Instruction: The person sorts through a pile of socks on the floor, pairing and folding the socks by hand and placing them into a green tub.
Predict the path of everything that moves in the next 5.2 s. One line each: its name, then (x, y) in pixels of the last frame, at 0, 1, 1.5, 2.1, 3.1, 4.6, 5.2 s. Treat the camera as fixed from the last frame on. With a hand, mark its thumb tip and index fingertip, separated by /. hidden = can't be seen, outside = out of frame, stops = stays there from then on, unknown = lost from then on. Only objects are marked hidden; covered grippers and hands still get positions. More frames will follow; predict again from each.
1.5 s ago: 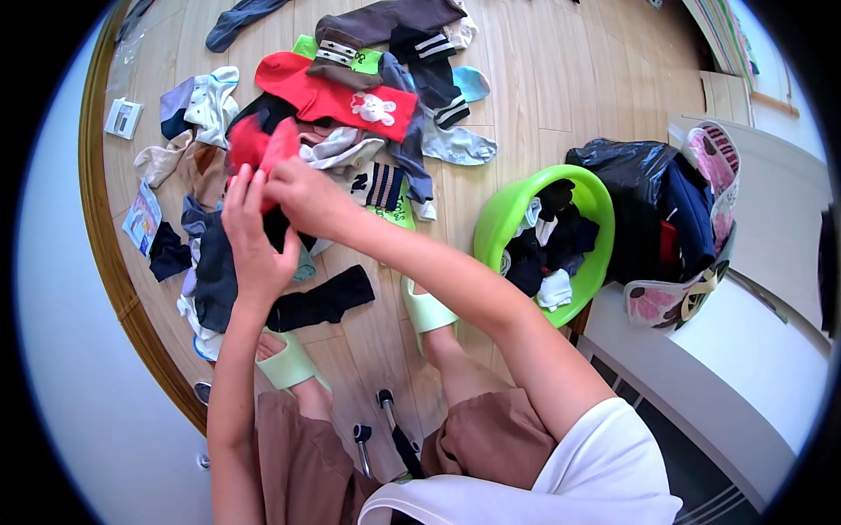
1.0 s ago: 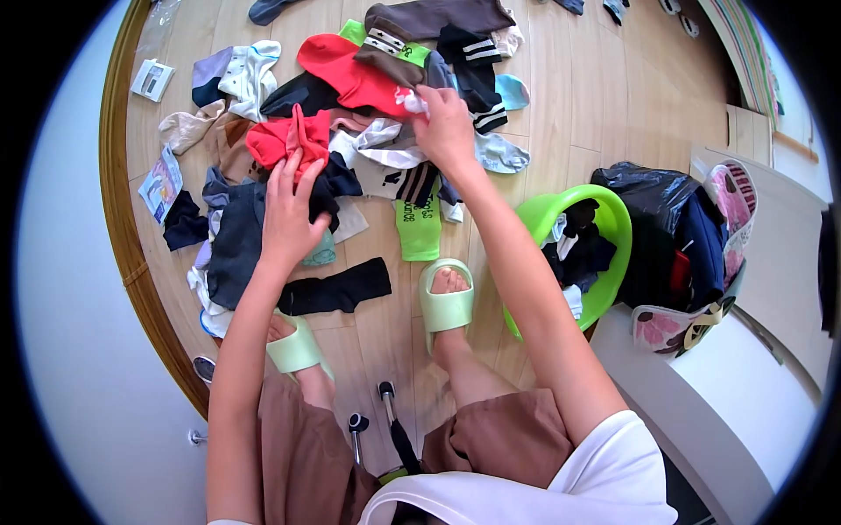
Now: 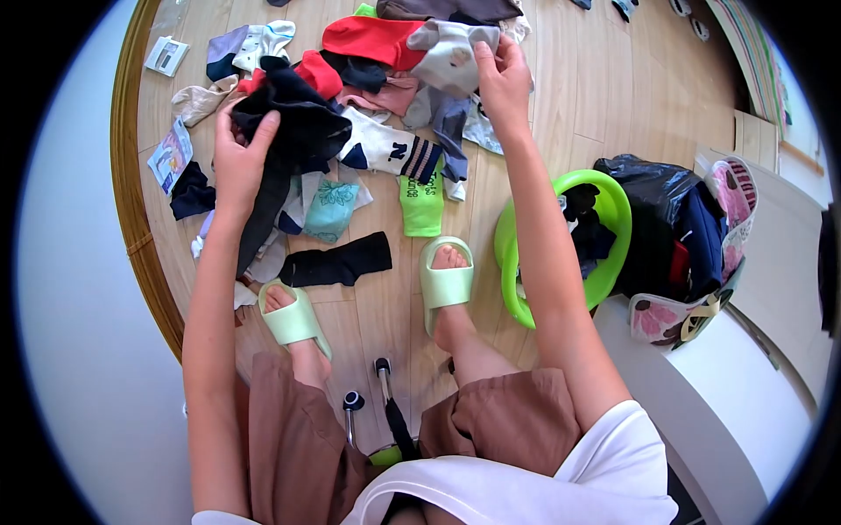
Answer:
slate blue sock: (449, 131) (433, 54) (413, 75) (396, 96) stops
gray sock with letter R: hidden (491, 20) (358, 104) (350, 144) (325, 163) (319, 186) (313, 191)
left hand: (274, 117)/(252, 99) (287, 142)/(287, 124) (330, 138)/(334, 108) (302, 174)/(306, 170) (283, 223)/(281, 206) (277, 241)/(273, 233) (292, 249)/(297, 239)
right hand: (481, 42)/(481, 39) (537, 37)/(519, 25) (398, 69)/(377, 69) (417, 102)/(405, 107) (302, 225)/(311, 214) (313, 254)/(310, 235) (302, 252)/(312, 245)

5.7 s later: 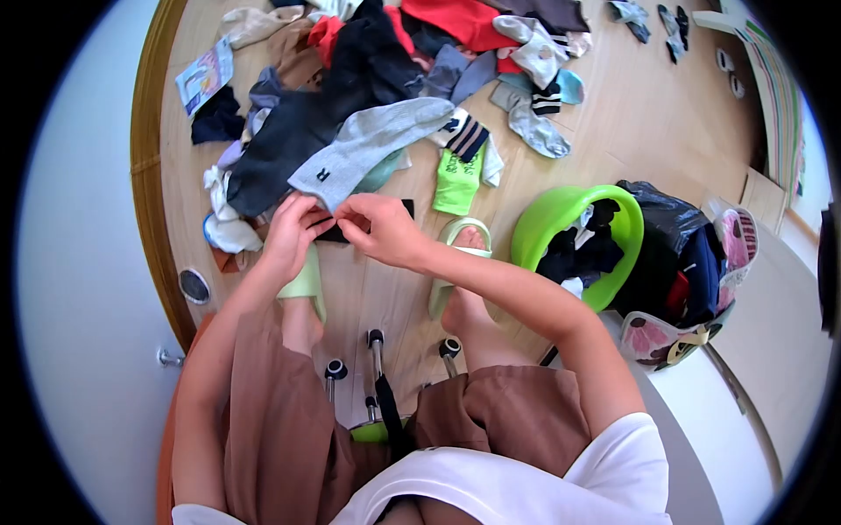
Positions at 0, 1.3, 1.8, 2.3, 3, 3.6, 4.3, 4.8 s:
bunch of black socks: (335, 92) (335, 92) (335, 92) (335, 92) (485, 15) (500, 37) (500, 37) hidden
gray sock with letter R: (368, 142) (403, 167) (384, 174) (243, 234) (212, 257) (223, 254) (234, 252) (242, 246)
plain light gray sock: hidden hidden hidden hidden (397, 54) (424, 33) stops
left hand: (307, 198)/(318, 188) (330, 199)/(331, 185) (311, 181)/(331, 169) (220, 213)/(230, 198) (198, 231)/(206, 216) (199, 229)/(210, 219) (206, 227)/(220, 221) (220, 220)/(232, 215)
right hand: (343, 224)/(341, 216) (457, 165)/(460, 159) (451, 165)/(459, 152) (309, 171)/(281, 130) (521, 49)/(528, 38) (398, 119)/(413, 89) (516, 64)/(546, 41) (535, 80)/(538, 72)

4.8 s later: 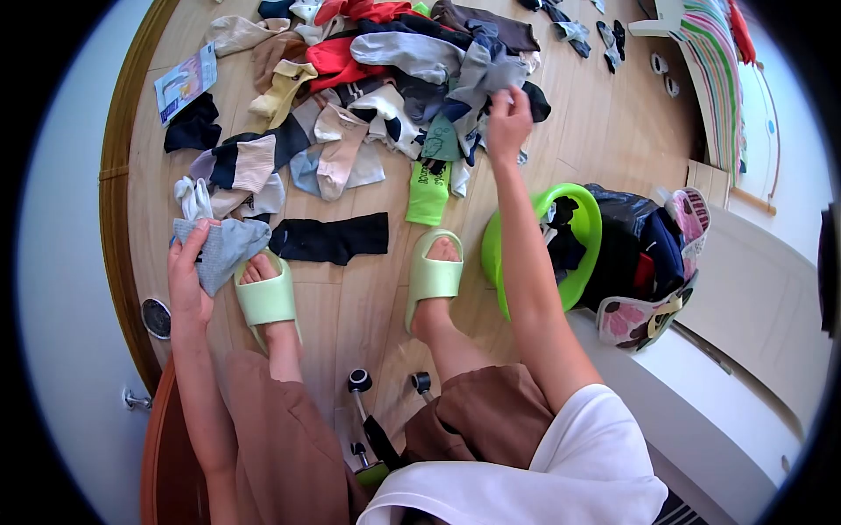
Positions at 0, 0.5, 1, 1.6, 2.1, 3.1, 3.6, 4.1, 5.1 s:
gray sock with letter R: (226, 247) (292, 208) (315, 106) stops
plain light gray sock: (489, 76) (480, 78) (422, 103) (355, 138) (310, 144) (309, 138) (308, 134) (299, 144) (300, 149)
plain light gray sock: (405, 52) (405, 52) (405, 52) (405, 52) (405, 52) (334, 146) (308, 182) (298, 140) (299, 145)
left hand: (198, 224)/(210, 221) (255, 180)/(271, 181) (341, 184)/(321, 126) (337, 187)/(338, 165) (236, 166)/(226, 163) (276, 151)/(290, 126) (238, 183)/(233, 179) (240, 180)/(236, 181) (246, 179)/(239, 176)
right hand: (501, 91)/(502, 84) (483, 97)/(501, 77) (457, 88)/(464, 99) (399, 102)/(379, 95) (397, 109)/(397, 88) (357, 143)/(326, 114) (361, 173)/(358, 178) (358, 115)/(363, 113) (365, 126)/(373, 118)

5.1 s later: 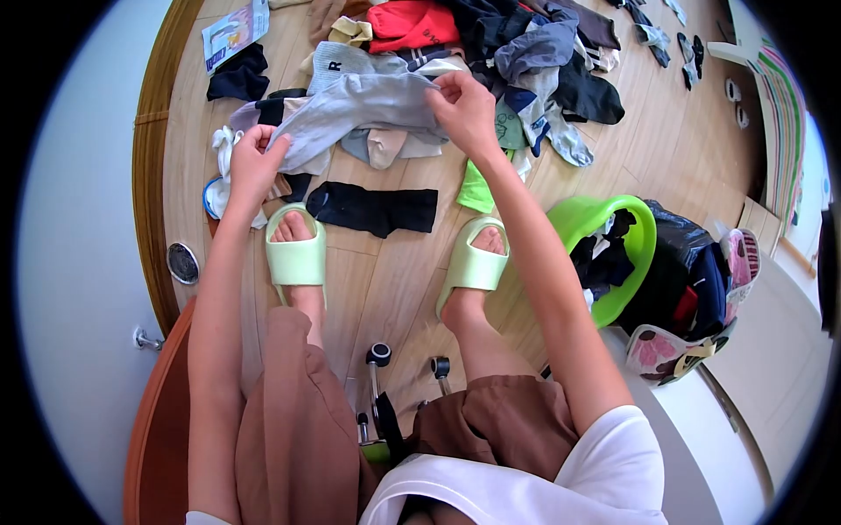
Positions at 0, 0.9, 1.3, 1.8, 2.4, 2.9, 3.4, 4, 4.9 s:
plain light gray sock: (352, 110) (345, 121) (338, 128) (338, 128) (338, 128) (337, 130) (326, 141) (340, 133) (333, 177)
plain light gray sock: (352, 106) (345, 115) (338, 125) (338, 125) (338, 125) (337, 127) (326, 138) (339, 131) (333, 177)
left hand: (289, 135)/(283, 131) (249, 150)/(254, 142) (290, 162)/(291, 146) (292, 159)/(294, 149) (286, 158)/(286, 150) (268, 130)/(250, 123) (281, 150)/(270, 140) (296, 164)/(285, 127) (292, 164)/(339, 181)
right hand: (426, 96)/(436, 88) (456, 103)/(447, 97) (408, 137)/(403, 121) (404, 124)/(411, 116) (410, 126)/(419, 127) (407, 125)/(421, 123) (368, 150)/(368, 124) (315, 165)/(310, 147) (325, 255)/(312, 236)

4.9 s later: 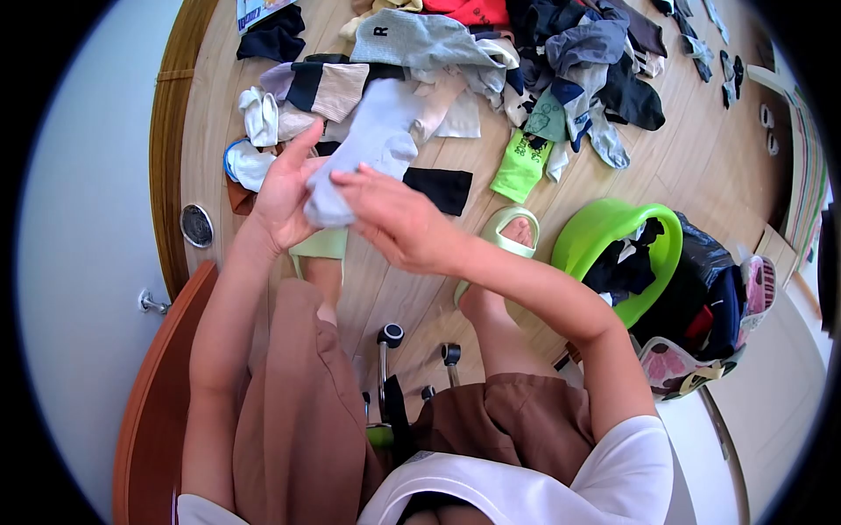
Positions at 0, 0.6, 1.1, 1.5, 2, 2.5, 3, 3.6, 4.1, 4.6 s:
plain light gray sock: (371, 147) (362, 163) (374, 161) (375, 163) (377, 162) (364, 158) (367, 158) (380, 158) (368, 136) (364, 137)
plain light gray sock: (371, 147) (362, 163) (374, 161) (376, 163) (377, 162) (364, 158) (367, 158) (380, 158) (369, 136) (364, 137)
left hand: (325, 130)/(375, 153) (374, 169)/(390, 128) (372, 214)/(379, 144) (352, 195)/(375, 142) (382, 185)/(379, 150) (351, 164)/(367, 147) (346, 162)/(361, 136) (373, 170)/(371, 125) (360, 148)/(370, 139) (357, 153)/(362, 132)
right hand: (354, 229)/(342, 208) (364, 249)/(346, 240) (395, 134)/(397, 132) (391, 136)/(397, 122) (396, 167)/(387, 142) (406, 219)/(367, 194) (384, 200)/(379, 176) (385, 178)/(396, 140) (383, 154)/(387, 137) (380, 160)/(380, 151)

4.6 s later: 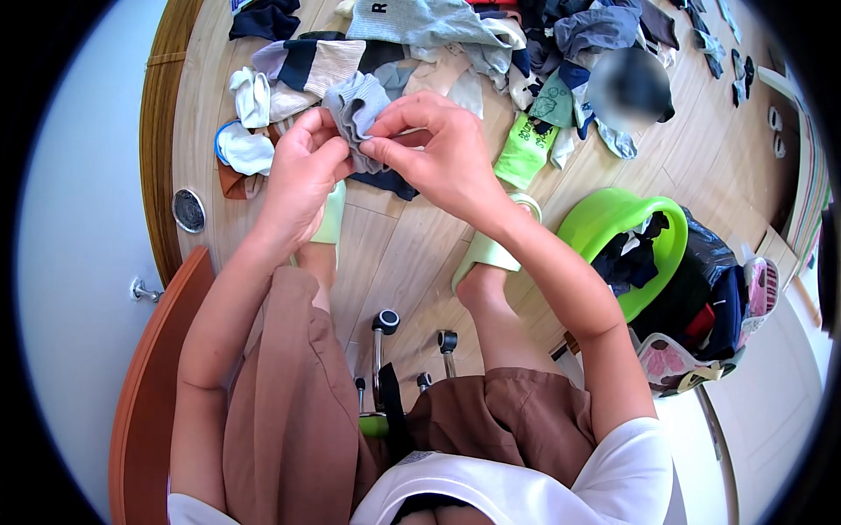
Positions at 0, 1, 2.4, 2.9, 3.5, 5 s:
plain light gray sock: (357, 115) (366, 113) (387, 150) (406, 162) (400, 208) (598, 298)
plain light gray sock: (357, 115) (366, 113) (387, 150) (406, 162) (400, 208) (598, 298)
left hand: (350, 133)/(356, 111) (369, 129)/(360, 112) (344, 104)/(390, 121) (416, 146)/(398, 122) (429, 131)/(419, 109) (402, 174)/(403, 169)
right hand: (374, 140)/(374, 131) (368, 129)/(385, 122) (414, 58)/(410, 74) (414, 86)/(379, 102) (416, 240)/(391, 195) (612, 268)/(630, 262)

